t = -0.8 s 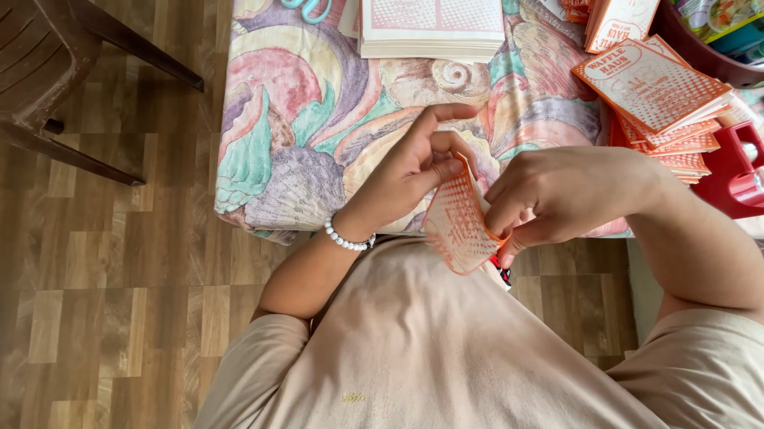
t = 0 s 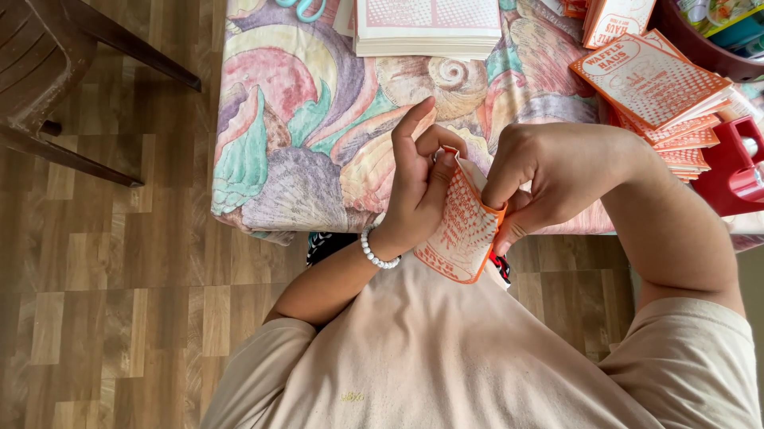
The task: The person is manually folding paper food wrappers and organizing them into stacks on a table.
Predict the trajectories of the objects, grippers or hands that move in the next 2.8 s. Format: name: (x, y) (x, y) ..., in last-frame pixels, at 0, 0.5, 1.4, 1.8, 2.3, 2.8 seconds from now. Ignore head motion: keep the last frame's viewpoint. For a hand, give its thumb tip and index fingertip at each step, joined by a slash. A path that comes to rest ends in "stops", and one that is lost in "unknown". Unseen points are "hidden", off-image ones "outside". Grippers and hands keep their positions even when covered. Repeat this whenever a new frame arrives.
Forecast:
orange and white paper waffle wrapper: (463, 222) (463, 190) (463, 189) (448, 144) (438, 119) (435, 124)
left hand: (447, 152)/(431, 104) (423, 137)/(396, 82) (429, 149)/(396, 94) (403, 117)/(410, 106) (388, 144)/(389, 137) (393, 164)/(404, 131)
right hand: (496, 254)/(534, 195) (496, 193)/(494, 159) (504, 156)/(523, 131) (443, 123)/(480, 90) (416, 144)/(415, 145) (428, 160)/(423, 158)

